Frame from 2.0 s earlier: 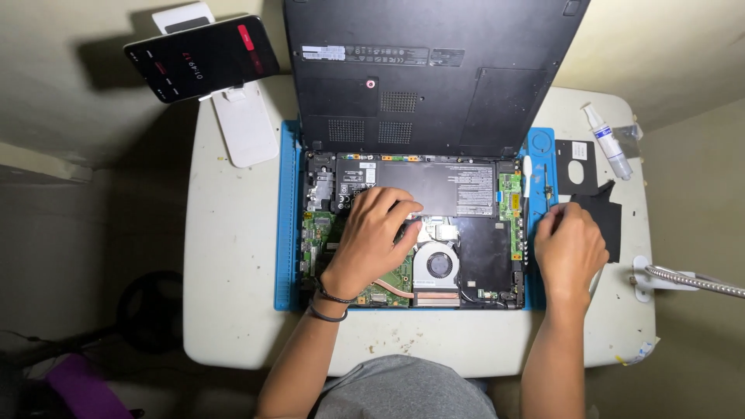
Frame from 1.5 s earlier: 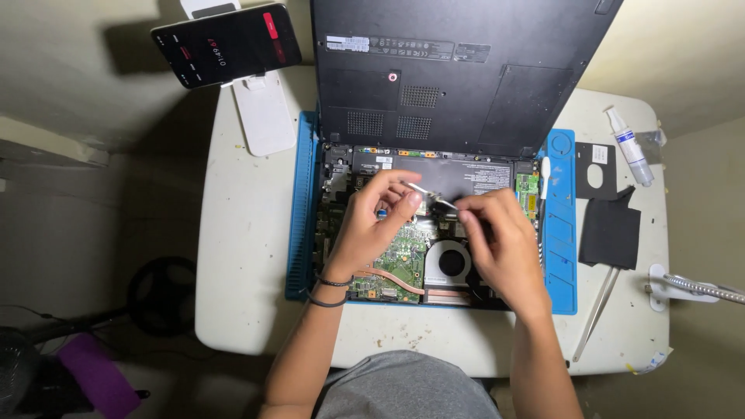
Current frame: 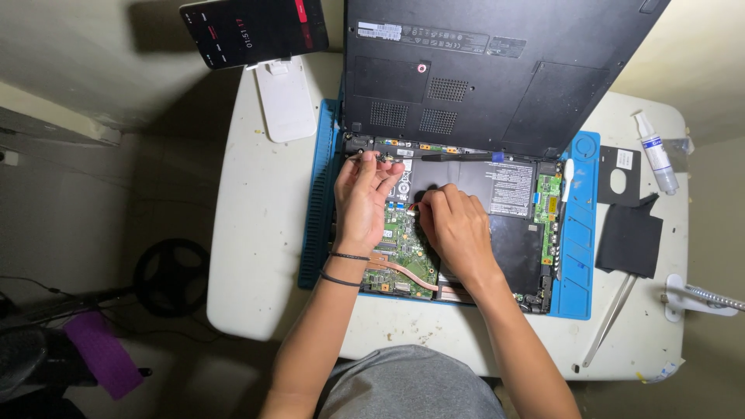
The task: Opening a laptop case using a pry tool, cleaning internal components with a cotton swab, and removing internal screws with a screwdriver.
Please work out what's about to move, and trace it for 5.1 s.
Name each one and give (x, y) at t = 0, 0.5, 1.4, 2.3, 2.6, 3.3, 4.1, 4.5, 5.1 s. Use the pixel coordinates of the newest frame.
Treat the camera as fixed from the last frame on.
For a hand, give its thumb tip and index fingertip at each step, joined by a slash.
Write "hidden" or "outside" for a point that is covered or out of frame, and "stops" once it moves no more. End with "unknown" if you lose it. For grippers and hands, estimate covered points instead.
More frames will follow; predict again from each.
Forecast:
black precision screwdriver with blue cap: (436, 157) (436, 157) (442, 164) (511, 187) (534, 196) (502, 209) (511, 186) (469, 199) (481, 206)
left hand: (368, 155)/(378, 155) (368, 155)/(377, 156) (374, 158)/(384, 157) (420, 179)/(424, 168) (378, 170)/(394, 161) (426, 213)/(435, 212) (387, 178)/(398, 164) (349, 174)/(374, 160) (370, 179)/(389, 176)
right hand: (425, 203)/(431, 203) (426, 202)/(429, 203) (427, 206)/(425, 206) (573, 188)/(565, 179) (594, 194)/(593, 192) (555, 208)/(559, 193) (556, 192)/(566, 188) (501, 195)/(506, 191) (525, 206)/(532, 195)

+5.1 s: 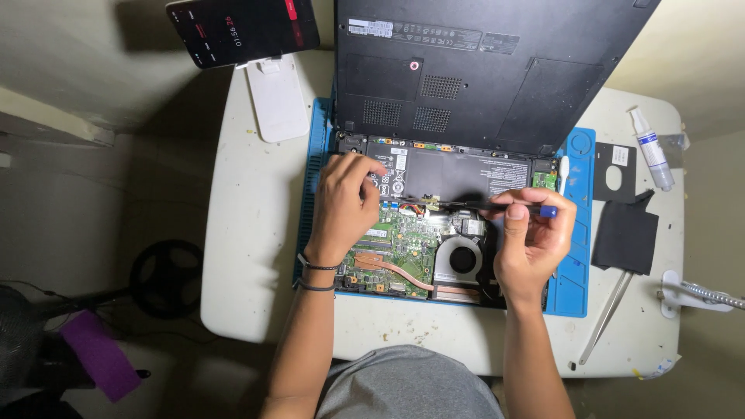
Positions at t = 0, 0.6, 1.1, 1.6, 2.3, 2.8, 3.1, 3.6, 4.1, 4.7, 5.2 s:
black precision screwdriver with blue cap: (475, 205) (501, 219) (605, 217) (611, 234) (595, 221) (591, 212) (597, 211) (592, 213) (600, 214) (598, 210) (593, 207)
left hand: (363, 179)/(382, 175) (433, 209)/(440, 204) stops
right hand: (519, 205)/(526, 193) (544, 225)/(554, 217) (662, 229)/(677, 228) (659, 243)/(673, 238) (621, 225)/(646, 224) (608, 208)/(626, 207) (608, 205)/(640, 200) (607, 220)/(625, 200) (595, 209)/(633, 206) (601, 217)/(635, 196) (616, 212)/(642, 190)

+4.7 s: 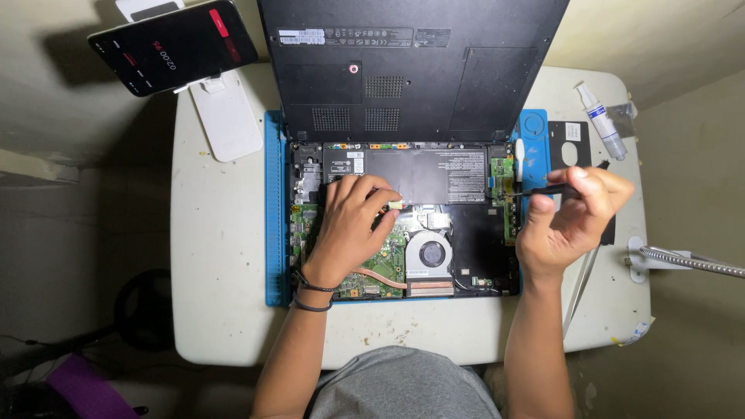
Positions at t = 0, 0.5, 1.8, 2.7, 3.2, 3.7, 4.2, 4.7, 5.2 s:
black precision screwdriver with blue cap: (542, 191) (540, 188) (529, 194) (470, 193) (465, 196) (440, 209) (440, 216) (453, 222) (455, 230)
left hand: (394, 212)/(396, 201) (395, 212)/(396, 201) (407, 219)/(405, 202) (414, 210)/(414, 209) (417, 218)/(420, 209) (396, 210)/(390, 196) (399, 213)/(402, 201) (406, 223)/(413, 210) (403, 220)/(407, 205)
right hand: (546, 197)/(574, 172) (562, 190)/(582, 165) (575, 190)/(629, 176) (500, 182)/(528, 164) (497, 185)/(523, 166) (471, 216)/(487, 201) (473, 221)/(479, 209) (481, 224)/(484, 214) (467, 234)/(459, 223)

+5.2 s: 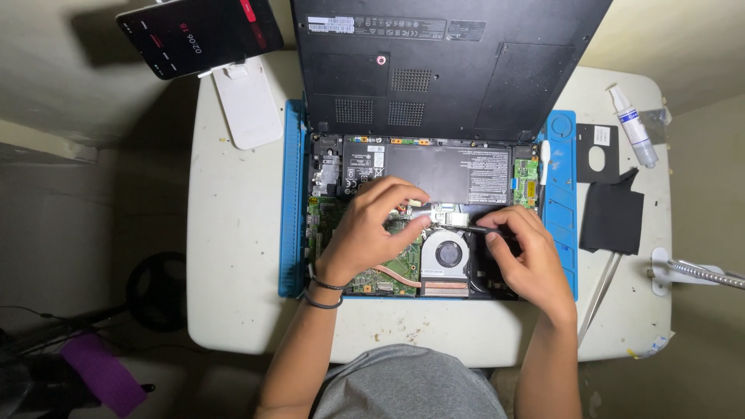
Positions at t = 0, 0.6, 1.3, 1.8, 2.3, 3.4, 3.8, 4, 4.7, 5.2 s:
black precision screwdriver with blue cap: (475, 229) (486, 220) (526, 206) (494, 204) (498, 200) (483, 205) (483, 210) (483, 201) (419, 184) (401, 186)
left hand: (424, 216)/(430, 201) (343, 189)/(348, 167) (342, 189)/(352, 170) (368, 200)/(373, 186) (348, 191)/(348, 171) (329, 193)/(343, 173) (329, 194)/(342, 170) (324, 190)/(341, 169) (339, 185)/(355, 182) (333, 188)/(348, 181)
right hand: (487, 234)/(480, 223) (507, 214)/(518, 194) (524, 214)/(527, 196) (506, 211)/(519, 193) (513, 208)/(518, 194) (499, 204)/(517, 192) (494, 206)/(517, 190) (488, 213)/(513, 191) (448, 180)/(462, 172) (430, 180)/(438, 173)

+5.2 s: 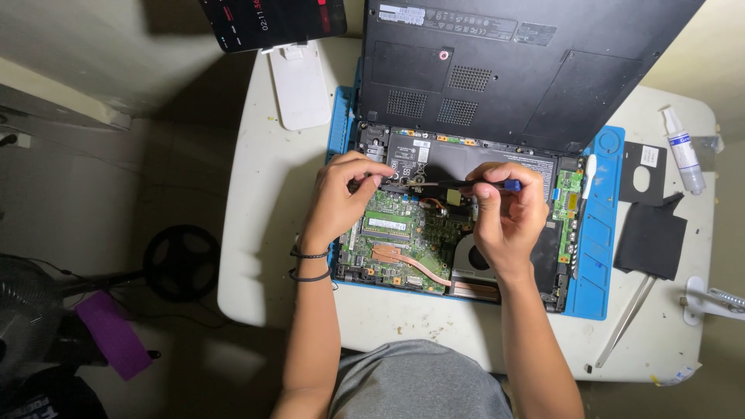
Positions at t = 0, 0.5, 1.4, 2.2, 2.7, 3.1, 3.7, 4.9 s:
black precision screwdriver with blue cap: (452, 184) (429, 174) (410, 168) (408, 162) (402, 167) (423, 173) (422, 173) (438, 178)
left hand: (376, 179)/(393, 174) (395, 175)/(417, 163) (412, 172)/(405, 165) (408, 173)/(402, 175) (405, 173)/(387, 178) (362, 166)/(380, 151) (354, 173)/(373, 180) (356, 177)/(373, 180)
right hand: (483, 181)/(491, 175) (451, 168)/(452, 143) (415, 166)/(407, 161) (404, 163)/(396, 158) (399, 171)/(382, 161) (445, 189)/(426, 167) (438, 173)/(429, 165) (441, 185)/(455, 175)

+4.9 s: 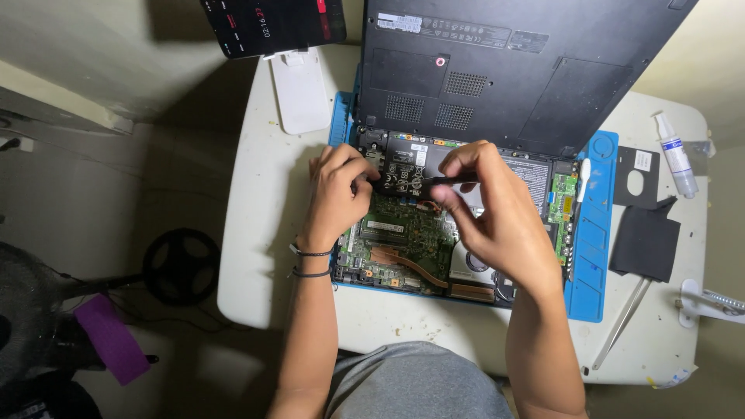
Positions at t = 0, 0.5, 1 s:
black precision screwdriver with blue cap: (435, 180) (471, 187) (497, 201)
left hand: (356, 180)/(372, 183) (382, 197)/(389, 194) (446, 205)/(447, 200)
right hand: (438, 186)/(452, 177) (506, 176)/(521, 176) (530, 192)/(544, 193)

